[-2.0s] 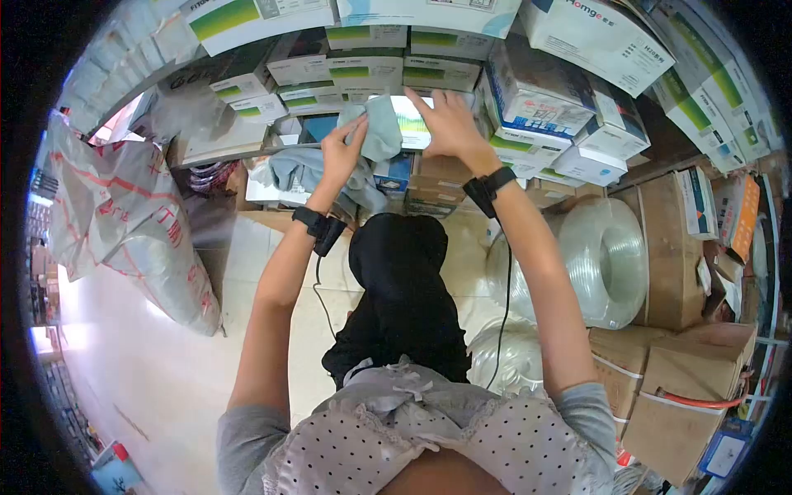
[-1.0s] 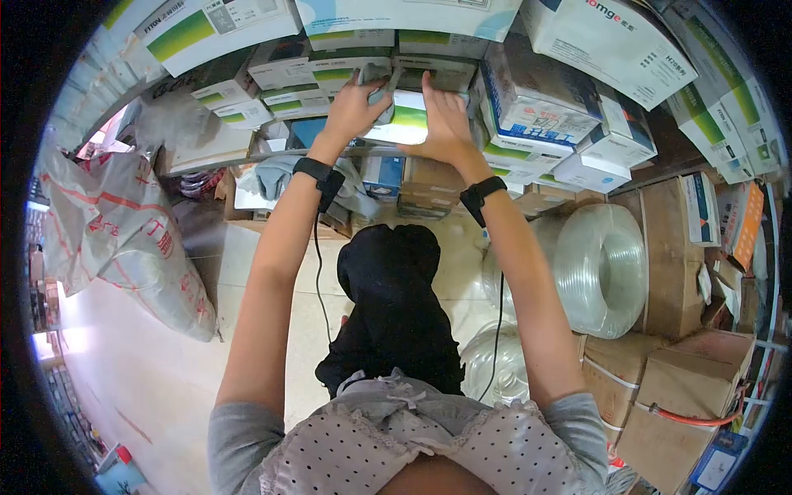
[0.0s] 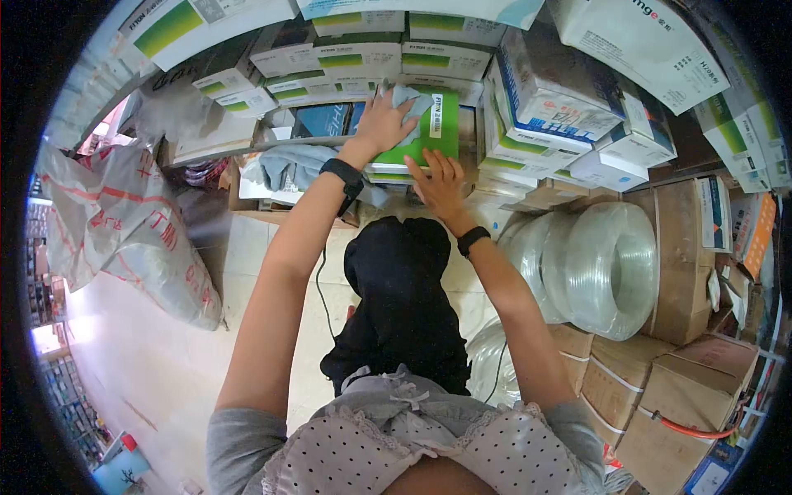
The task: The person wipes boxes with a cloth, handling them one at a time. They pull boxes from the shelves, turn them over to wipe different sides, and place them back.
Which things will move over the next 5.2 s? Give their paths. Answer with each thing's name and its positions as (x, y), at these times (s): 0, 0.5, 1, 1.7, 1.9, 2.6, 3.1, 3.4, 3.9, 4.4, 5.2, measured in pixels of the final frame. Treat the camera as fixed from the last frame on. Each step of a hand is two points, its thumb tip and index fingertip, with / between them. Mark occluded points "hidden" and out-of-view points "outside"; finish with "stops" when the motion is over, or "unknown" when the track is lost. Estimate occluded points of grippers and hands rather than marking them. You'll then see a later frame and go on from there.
green and white box: (415, 134) (417, 140) (415, 146) (414, 152) (413, 151) (410, 165) (408, 170) (404, 169) (400, 167) (399, 111) (414, 119)
light blue cloth: (406, 109) (413, 106) (415, 105) (415, 103) (415, 101) (412, 110) (425, 114) (396, 120) (348, 125) (329, 75) (373, 88)
left hand: (415, 120)/(411, 100) (424, 116)/(420, 92) (426, 107)/(418, 87) (431, 98)/(421, 100) (429, 97)/(424, 100) (419, 105)/(409, 107) (436, 115)/(434, 113) (398, 118)/(402, 117) (345, 122)/(362, 118) (317, 75)/(333, 63) (380, 90)/(377, 81)
right hand: (417, 181)/(404, 159) (415, 192)/(410, 174) (425, 142)/(454, 137) (423, 155)/(453, 148) (424, 154)/(451, 147) (422, 166)/(450, 150) (417, 176)/(446, 154) (415, 175)/(443, 153) (413, 179)/(442, 151) (416, 145)/(460, 91) (460, 87)/(465, 81)

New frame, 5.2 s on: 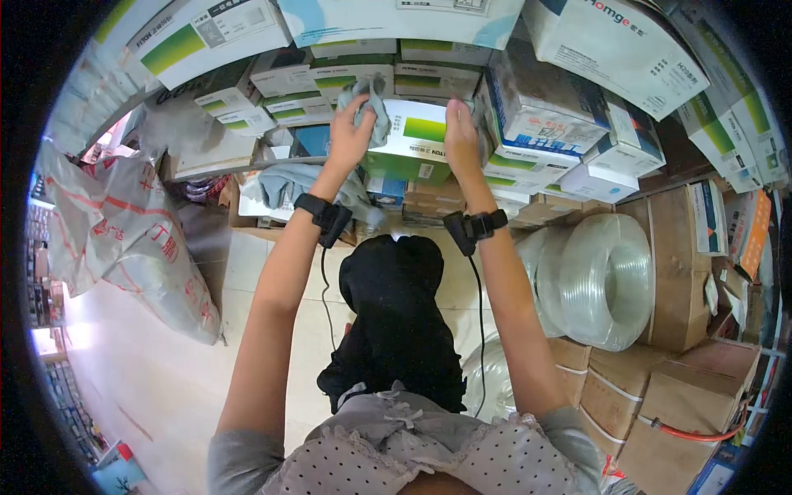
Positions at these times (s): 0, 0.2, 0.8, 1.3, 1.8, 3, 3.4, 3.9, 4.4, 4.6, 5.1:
light blue cloth: (366, 109) (395, 114) (380, 105) (412, 119) (432, 99) (422, 101) (398, 109) (439, 94) (470, 128) (468, 93) (468, 124)
left hand: (373, 111)/(370, 102) (399, 116)/(396, 99) (389, 114)/(379, 95) (418, 129)/(414, 104) (445, 127)/(439, 103) (413, 91)/(417, 75) (396, 83)/(400, 70) (418, 90)/(409, 73) (416, 89)/(406, 86) stops
right hand: (449, 106)/(455, 101) (452, 107)/(452, 105) (445, 100)/(448, 98) (438, 106)/(449, 107) (446, 101)/(452, 101) (440, 85)/(447, 65) (394, 96)/(403, 70) (456, 100)/(454, 91) (468, 140)/(460, 136) (474, 107)/(470, 102) (461, 137)/(461, 128)

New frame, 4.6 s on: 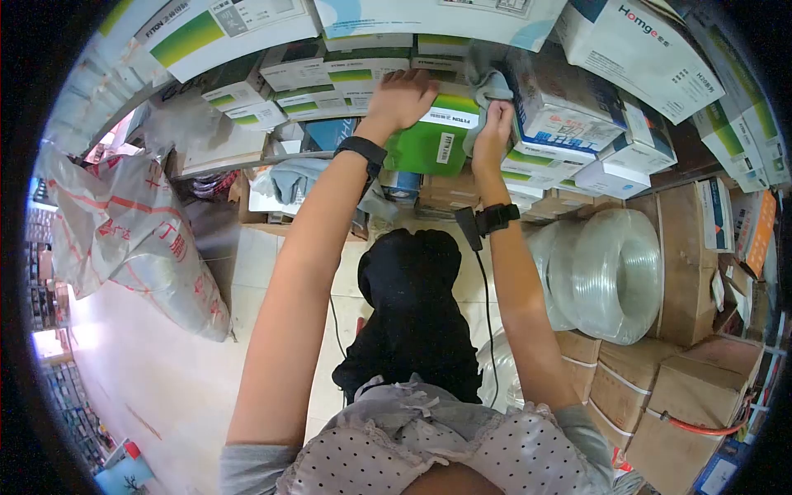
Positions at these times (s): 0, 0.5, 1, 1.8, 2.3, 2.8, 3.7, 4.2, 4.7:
light blue cloth: (488, 89) (485, 119) (476, 144) (446, 102) (422, 160) (402, 160) (398, 165) (414, 123) (443, 137)
right hand: (494, 103)/(489, 98) (477, 132)/(477, 123) (467, 160)/(477, 149) (436, 116)/(438, 91) (437, 177)/(422, 163) (413, 167)/(390, 157) (425, 174)/(403, 158) (434, 142)/(414, 122) (467, 164)/(449, 139)

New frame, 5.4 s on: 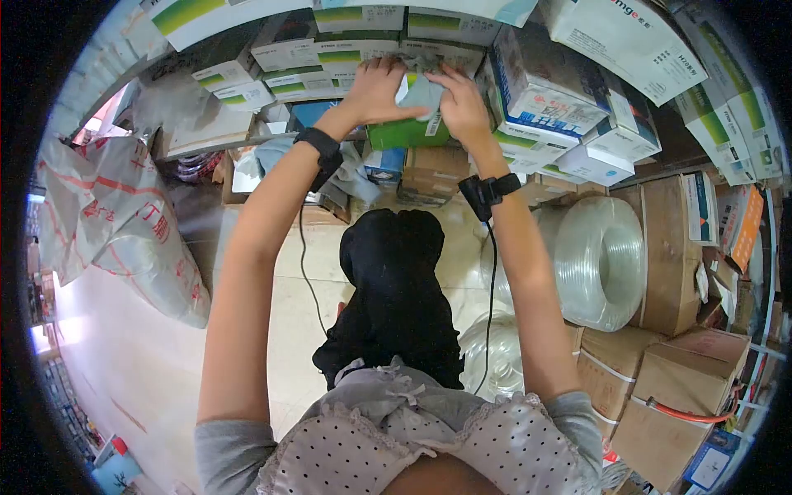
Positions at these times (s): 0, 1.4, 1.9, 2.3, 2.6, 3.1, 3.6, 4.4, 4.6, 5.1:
green and white box: (410, 111) (421, 126) (417, 130) (417, 131) (421, 128) (420, 136) (422, 128) stops
light blue cloth: (424, 90) (439, 120) (439, 131) (433, 122) (415, 124) (415, 122) (392, 119) (421, 108) (453, 101) (396, 109)
left hand: (421, 111)/(401, 66) (414, 153)/(413, 112) (423, 144)/(409, 106) (421, 159)/(403, 98) (402, 172)/(400, 108) (408, 182)/(378, 115) (399, 171)/(390, 105) (403, 160)/(385, 95) (405, 157)/(400, 94) (398, 150)/(395, 90)
right hand: (446, 92)/(431, 76) (449, 156)/(437, 121) (421, 114)/(421, 98) (408, 113)/(419, 94) (402, 153)/(406, 116) (410, 131)/(406, 95) (378, 134)/(383, 103) (411, 105)/(425, 84) (432, 100)/(450, 85) (384, 125)/(392, 99)

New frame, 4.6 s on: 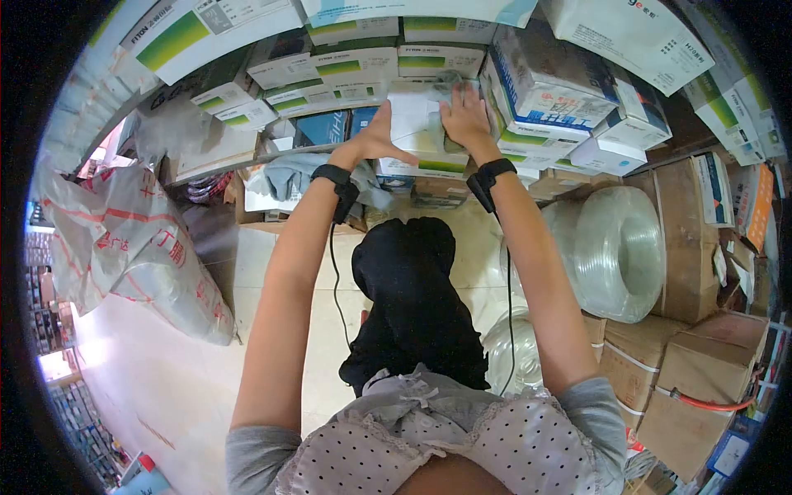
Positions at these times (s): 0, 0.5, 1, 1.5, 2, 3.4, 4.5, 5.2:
light blue cloth: (458, 103) (402, 116) (450, 117) (409, 110) (383, 116) (394, 114) (406, 92) (428, 123)
left hand: (416, 165)/(404, 101) (408, 158)/(399, 97) (412, 163)/(392, 102) (412, 156)/(388, 112) (400, 157)/(397, 132) (415, 162)/(397, 127) stops
right hand: (436, 104)/(454, 87) (391, 134)/(396, 106) (438, 121)/(448, 101) (408, 131)/(408, 112) (372, 136)/(373, 118) (393, 118)/(385, 97) (417, 95)/(402, 87) (428, 135)/(428, 128)

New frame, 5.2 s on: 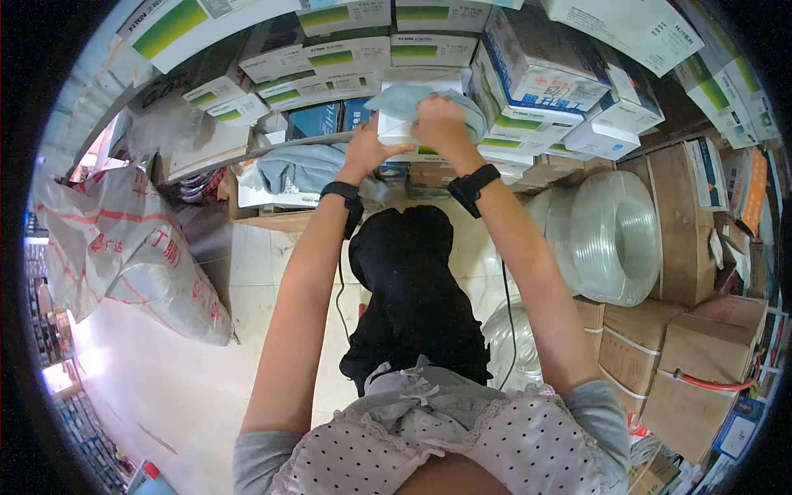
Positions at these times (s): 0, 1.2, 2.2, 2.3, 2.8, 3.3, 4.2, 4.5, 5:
light blue cloth: (422, 110) (424, 74) (414, 117) (417, 116) (417, 121) (432, 101) (428, 107) (424, 85) (424, 124)
left hand: (411, 150)/(390, 116) (412, 146)/(393, 118) (401, 149)/(398, 128) (404, 149)/(401, 131) (366, 140)/(349, 99) (441, 128)/(417, 92) (420, 131)/(417, 111) (409, 89)/(401, 76) (413, 161)/(421, 126)
right hand: (422, 121)/(423, 115) (422, 79)/(438, 67) (396, 150)/(402, 121) (403, 137)/(411, 106) (398, 143)/(410, 105) (455, 118)/(469, 98) (464, 116)/(467, 105) (469, 117)/(470, 103) (470, 118)/(470, 104)

